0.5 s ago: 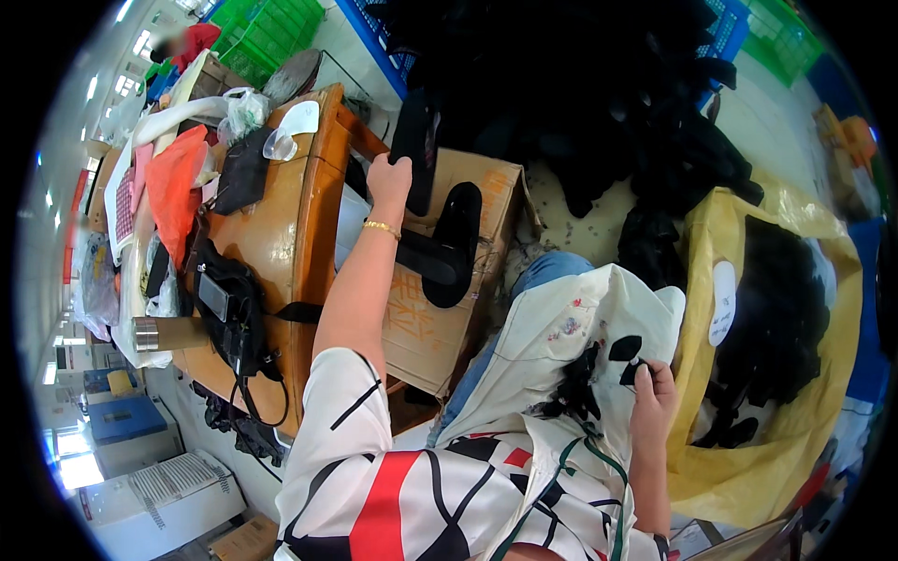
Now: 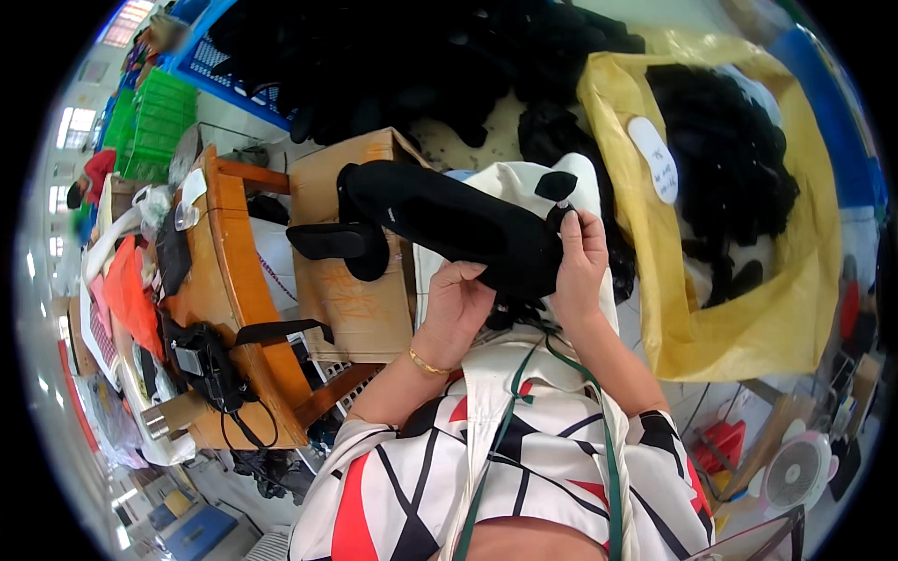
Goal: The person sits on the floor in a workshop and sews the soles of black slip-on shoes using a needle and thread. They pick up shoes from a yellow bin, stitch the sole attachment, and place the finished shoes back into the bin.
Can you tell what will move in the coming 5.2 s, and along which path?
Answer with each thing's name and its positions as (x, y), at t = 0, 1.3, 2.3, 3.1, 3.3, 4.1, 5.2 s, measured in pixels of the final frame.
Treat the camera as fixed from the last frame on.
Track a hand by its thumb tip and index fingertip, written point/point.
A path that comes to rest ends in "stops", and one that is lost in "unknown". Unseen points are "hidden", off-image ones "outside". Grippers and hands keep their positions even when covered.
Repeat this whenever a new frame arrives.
black slip-on shoe: (452, 224) (474, 281) (480, 284) (477, 281) (478, 287) (503, 241) (512, 254)
small black fabric piece: (558, 217) hidden hidden hidden hidden hidden (506, 305)
sewing needle with black thread: hidden (520, 273) (510, 281) (492, 265) (497, 267) (818, 293) (581, 295)
left hand: (480, 272)/(477, 231) (487, 276)/(491, 262) (503, 281)/(504, 269) (480, 314)/(504, 284) (499, 306)/(500, 276) (511, 293)/(507, 275) (507, 286)/(511, 290)
right hand: (571, 215)/(564, 212) (528, 289)/(526, 282) (518, 289)/(515, 291) (509, 276)/(511, 269) (507, 276)/(509, 262) (827, 281)/(828, 281) (593, 294)/(590, 286)

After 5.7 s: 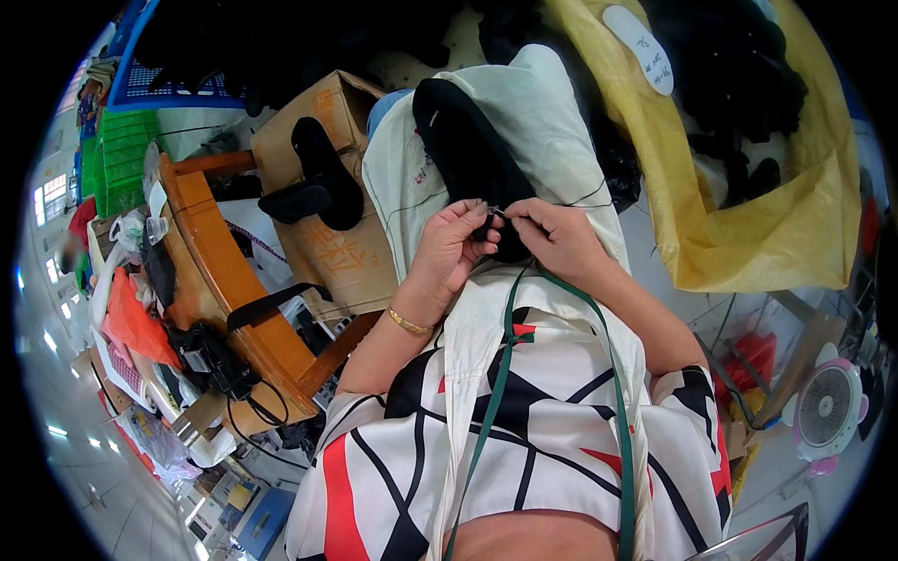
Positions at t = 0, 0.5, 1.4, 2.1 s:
small black fabric piece: (484, 226) (485, 225) (522, 207) (498, 209)
left hand: (480, 205)/(488, 208) (480, 204)/(488, 206) (508, 220)/(509, 214) (484, 220)/(482, 212)
right hand: (519, 223)/(514, 214) (520, 223)/(515, 215) (522, 225)/(515, 210) (502, 209)/(498, 200)

